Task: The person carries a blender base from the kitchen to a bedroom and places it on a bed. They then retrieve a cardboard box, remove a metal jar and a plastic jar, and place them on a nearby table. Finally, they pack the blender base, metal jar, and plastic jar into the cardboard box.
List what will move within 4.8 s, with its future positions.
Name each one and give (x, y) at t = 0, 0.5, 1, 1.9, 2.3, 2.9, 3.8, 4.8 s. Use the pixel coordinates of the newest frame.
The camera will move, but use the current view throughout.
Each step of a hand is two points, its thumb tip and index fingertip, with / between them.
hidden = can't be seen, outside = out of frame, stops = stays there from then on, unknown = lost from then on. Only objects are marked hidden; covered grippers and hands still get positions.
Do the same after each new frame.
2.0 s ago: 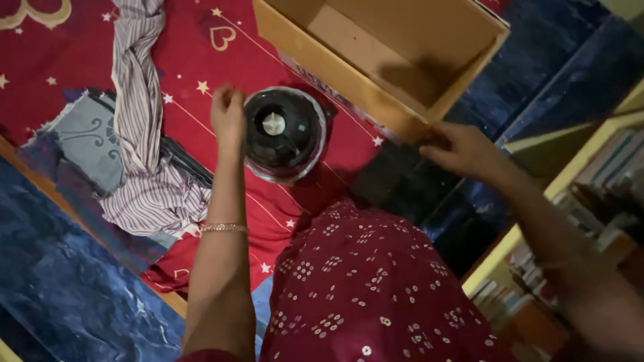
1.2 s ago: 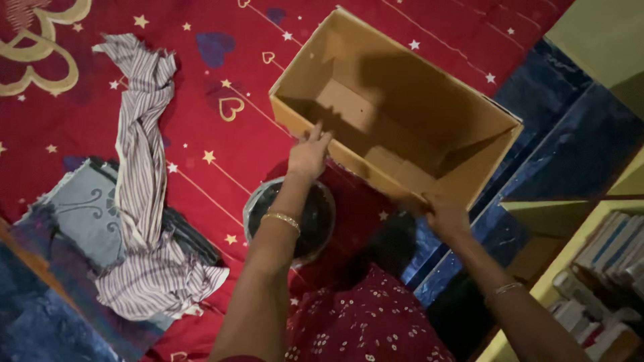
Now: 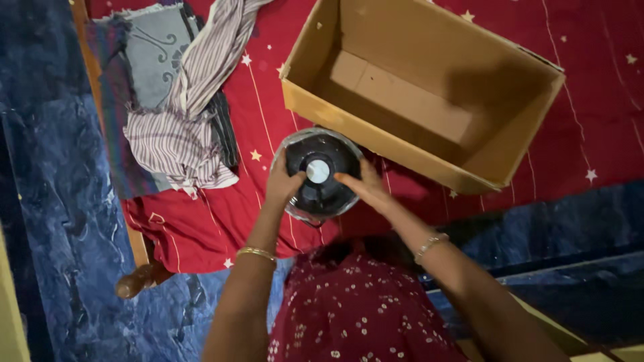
black blender base: (318, 174) (319, 174) (317, 174) (263, 169) (223, 148) (406, 20) (480, 63) (455, 113)
left hand: (305, 174)/(280, 146) (308, 174)/(286, 140) (306, 170)/(284, 144) (249, 164)/(226, 137) (206, 140)/(177, 109) outside (470, 61)/(440, 20) (454, 115)/(414, 73)
right hand: (338, 177)/(355, 154) (328, 181)/(357, 151) (329, 180)/(352, 152) (285, 176)/(308, 138) (258, 157)/(279, 100) (450, 40)/outside (507, 83)/(552, 14) (479, 110)/(484, 63)

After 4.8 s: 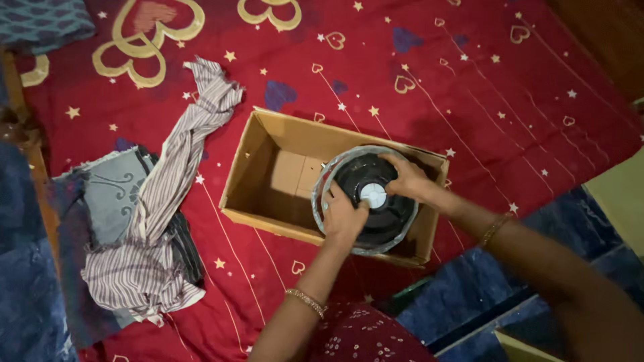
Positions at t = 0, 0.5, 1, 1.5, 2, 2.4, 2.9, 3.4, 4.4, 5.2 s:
open cardboard box: (327, 186) (327, 186) (327, 186) (327, 186) (327, 186) (327, 186) (339, 178) stops
black blender base: (369, 199) (379, 189) (373, 189) (371, 188) (370, 190) (367, 189) (367, 193) (369, 192) stops
left hand: (367, 203)/(328, 178) (381, 192)/(345, 175) (374, 194)/(340, 177) (355, 184)/(332, 174) (350, 182)/(331, 171) (347, 198)/(342, 189) (326, 229)/(319, 219) (317, 230)/(317, 222) (367, 295)/(372, 280) outside
right hand: (387, 193)/(380, 157) (398, 185)/(388, 157) (389, 185)/(381, 161) (385, 184)/(377, 159) (386, 187)/(389, 163) (395, 194)/(394, 185) (373, 220)/(376, 197) (381, 218)/(377, 199) (400, 294)/(403, 286) outside

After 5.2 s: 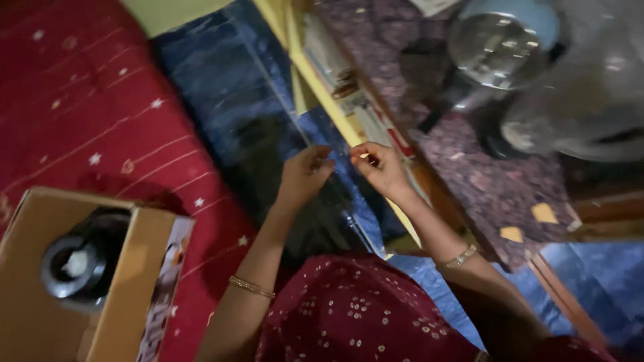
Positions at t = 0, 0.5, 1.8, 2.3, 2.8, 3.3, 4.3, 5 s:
steel jar with black handle: (491, 55) (491, 55) (449, 135) (354, 155) (273, 203) (158, 249) outside outside
left hand: (332, 163)/(329, 149) (454, 137)/(450, 120) (391, 181)/(390, 159) (338, 207)/(317, 178) (241, 256)/(222, 246) (122, 320)/(111, 312) outside outside
right hand: (353, 160)/(351, 154) (483, 174)/(479, 165) (515, 135)/(460, 133) (385, 152)/(391, 129) (267, 208)/(254, 196) (168, 252)/(133, 254) (14, 291)/(33, 290) (21, 317)/(38, 316)

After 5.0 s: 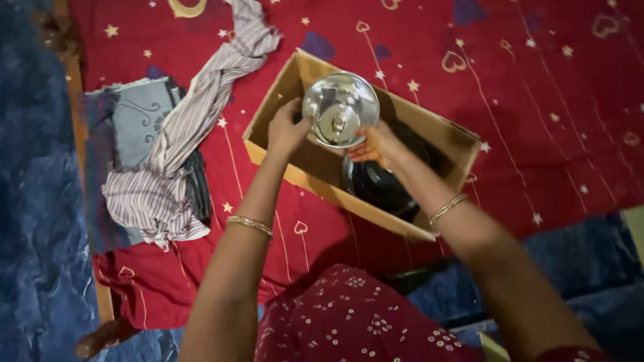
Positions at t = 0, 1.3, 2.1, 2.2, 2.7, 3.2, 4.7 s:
steel jar with black handle: (340, 111) (330, 126) (329, 126) (328, 125) (328, 118) stops
left hand: (311, 116)/(297, 99) (308, 129)/(304, 119) (308, 125)/(300, 120) (309, 125)/(302, 118) (321, 132)/(319, 123) (331, 137)/(335, 127) outside
right hand: (359, 130)/(354, 133) (332, 146)/(330, 144) (336, 143)/(327, 145) (334, 140)/(326, 144) (349, 149)/(344, 150) (379, 147)/(372, 142) outside

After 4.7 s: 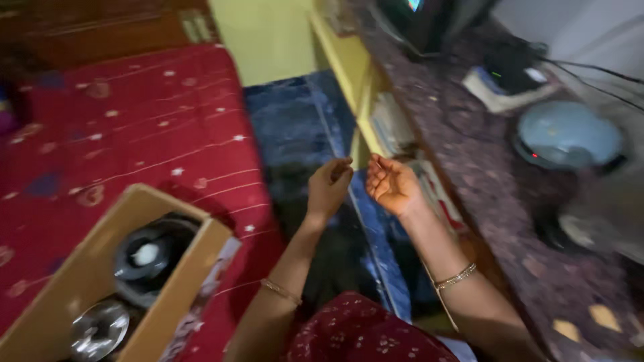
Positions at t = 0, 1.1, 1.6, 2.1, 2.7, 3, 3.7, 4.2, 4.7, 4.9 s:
clear plastic blender jar: (604, 216) (604, 216) (614, 229) (599, 219) (567, 182) (541, 167) (439, 146) (357, 151) (263, 151) (241, 181)
clear plastic domed lid: hidden outside outside outside outside outside (488, 134) (373, 168) (234, 165) (140, 238)
left hand: (349, 169)/(348, 160) outside outside outside (638, 133)/(642, 117) (620, 143)/(618, 122) (420, 124)/(423, 106) (296, 183)/(307, 133) (257, 249)/(178, 199) (221, 248)/(204, 242)
right hand: (381, 157)/(375, 157) outside outside outside outside (640, 157)/outside (508, 158)/(513, 139) (416, 164)/(415, 142) (304, 153)/(298, 136) (256, 175)/(248, 160)

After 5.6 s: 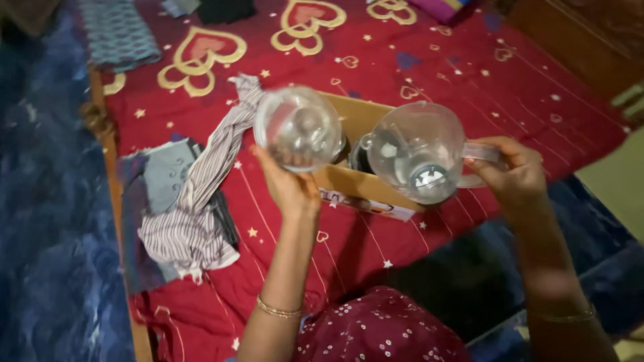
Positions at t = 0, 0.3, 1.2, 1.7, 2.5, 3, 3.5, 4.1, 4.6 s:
open cardboard box: (352, 161) (352, 161) (352, 161) (352, 161) (360, 139) (359, 143) stops
clear plastic blender jar: (418, 154) (417, 182) (389, 139) (348, 103) (341, 136) (313, 147) (309, 163) (311, 155) (307, 151)
clear plastic domed lid: (298, 129) (403, 154) (384, 110) (349, 77) (348, 121) (312, 140) (307, 158) (308, 151) (305, 148)
left hand: (260, 152)/(276, 141) (410, 207)/(403, 186) (387, 151)/(380, 125) (317, 67)/(307, 63) (314, 180)/(314, 159) (314, 184)/(312, 164) (314, 179)/(313, 157) (301, 154)/(284, 147) (286, 148)/(285, 134)
right hand: (471, 161)/(469, 148) (455, 173)/(452, 155) (429, 124)/(429, 111) (383, 105)/(387, 90) (372, 144)/(372, 133) (336, 157)/(333, 146) (331, 175)/(326, 162) (332, 156)/(333, 159) (325, 158)/(326, 154)

